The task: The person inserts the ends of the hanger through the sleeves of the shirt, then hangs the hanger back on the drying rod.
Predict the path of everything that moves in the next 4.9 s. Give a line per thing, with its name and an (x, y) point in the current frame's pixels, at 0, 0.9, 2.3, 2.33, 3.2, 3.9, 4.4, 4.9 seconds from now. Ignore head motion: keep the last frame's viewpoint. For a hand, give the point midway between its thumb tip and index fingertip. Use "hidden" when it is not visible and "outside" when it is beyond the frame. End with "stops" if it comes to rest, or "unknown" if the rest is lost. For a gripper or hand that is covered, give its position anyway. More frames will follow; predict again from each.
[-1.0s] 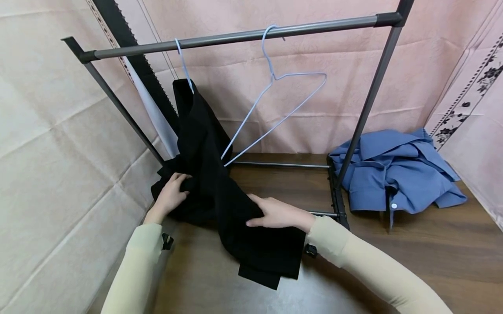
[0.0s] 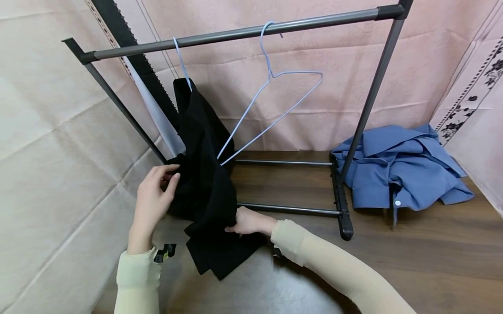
blue button-up shirt: (401, 167) (401, 167) (401, 167) (401, 167) (390, 168) (397, 181) (405, 205) (412, 234)
left hand: (177, 170) (298, 161) (374, 176) (375, 176) (383, 179) (388, 193) (396, 210) (403, 234)
right hand: (226, 230) (277, 179) (422, 134) (422, 134) (411, 150) (410, 175) unknown

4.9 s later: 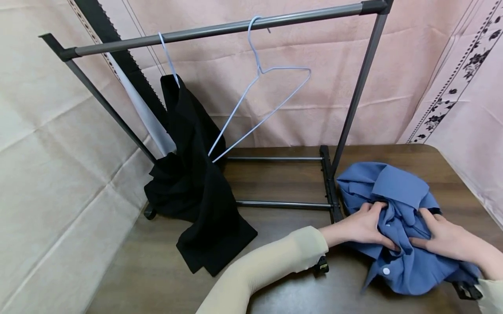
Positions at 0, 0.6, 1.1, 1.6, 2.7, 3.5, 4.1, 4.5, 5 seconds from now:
blue button-up shirt: (399, 223) (393, 237) (389, 221) (349, 202) (329, 213) (321, 217) (323, 219) (325, 222) (326, 223)
left hand: (390, 225) (391, 236) (392, 220) (351, 199) (304, 209) (289, 212) (282, 208) (278, 208) (267, 208)
right hand: (411, 224) (398, 239) (391, 216) (351, 189) (347, 184) (325, 207) (327, 215) (329, 218) (331, 218)

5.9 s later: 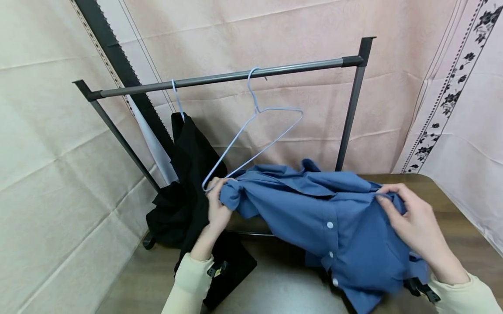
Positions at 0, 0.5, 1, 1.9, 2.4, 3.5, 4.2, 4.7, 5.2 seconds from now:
blue button-up shirt: (330, 222) (329, 218) (332, 232) (328, 242) (330, 242) (321, 215) (330, 227) stops
left hand: (235, 184) (229, 181) (246, 207) (279, 232) (266, 226) (228, 178) (257, 196) (253, 193) (271, 224)
right hand: (377, 195) (382, 182) (369, 199) (345, 231) (363, 214) (400, 184) (390, 213) (385, 185) (308, 182)

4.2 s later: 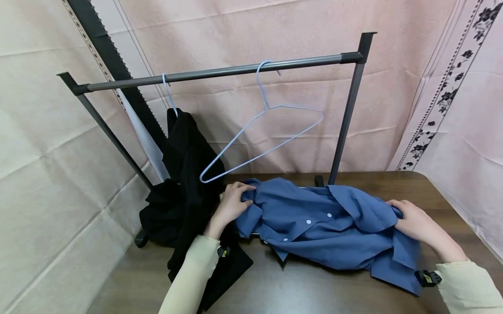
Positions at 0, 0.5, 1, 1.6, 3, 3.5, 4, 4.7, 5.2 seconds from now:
blue button-up shirt: (326, 225) (328, 225) (328, 225) (320, 230) (314, 217) (318, 230) (321, 247) (320, 255) (321, 256)
left hand: (252, 194) (249, 192) (266, 223) (283, 247) (253, 197) (268, 204) (316, 268) (261, 243) (268, 271)
right hand: (386, 211) (381, 184) (304, 181) (272, 210) (303, 175) (322, 205) (325, 225) (266, 208) (268, 226)

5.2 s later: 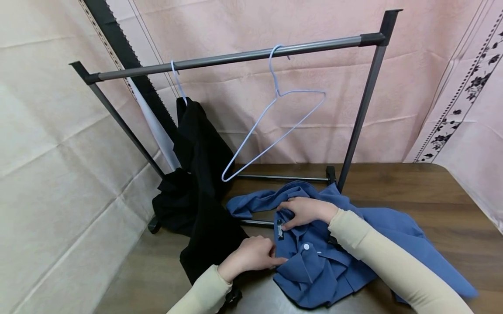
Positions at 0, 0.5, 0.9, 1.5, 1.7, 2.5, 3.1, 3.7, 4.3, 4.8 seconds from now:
blue button-up shirt: (332, 249) (332, 250) (328, 247) (327, 221) (325, 218) (322, 226) stops
left hand: (277, 263) (277, 255) (268, 222) (260, 176) (256, 165) (269, 187) (283, 195) (276, 182) (289, 188) (279, 195)
right hand: (278, 217) (281, 211) (292, 195) (324, 170) (329, 168) (325, 181) (325, 178) (318, 188) (315, 174) (321, 170)

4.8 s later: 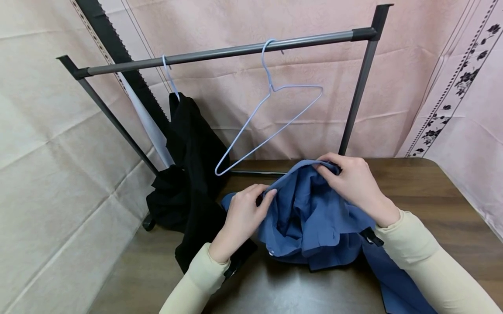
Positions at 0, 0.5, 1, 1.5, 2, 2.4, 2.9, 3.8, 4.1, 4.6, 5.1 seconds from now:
left hand: (272, 191) (265, 184) (266, 183) (276, 199) (259, 194) (249, 186) (252, 188) (250, 185) stops
right hand: (314, 165) (320, 178) (321, 186) (326, 180) (332, 181) (348, 185) (342, 183) (332, 132) (327, 104) (295, 89) (264, 86)

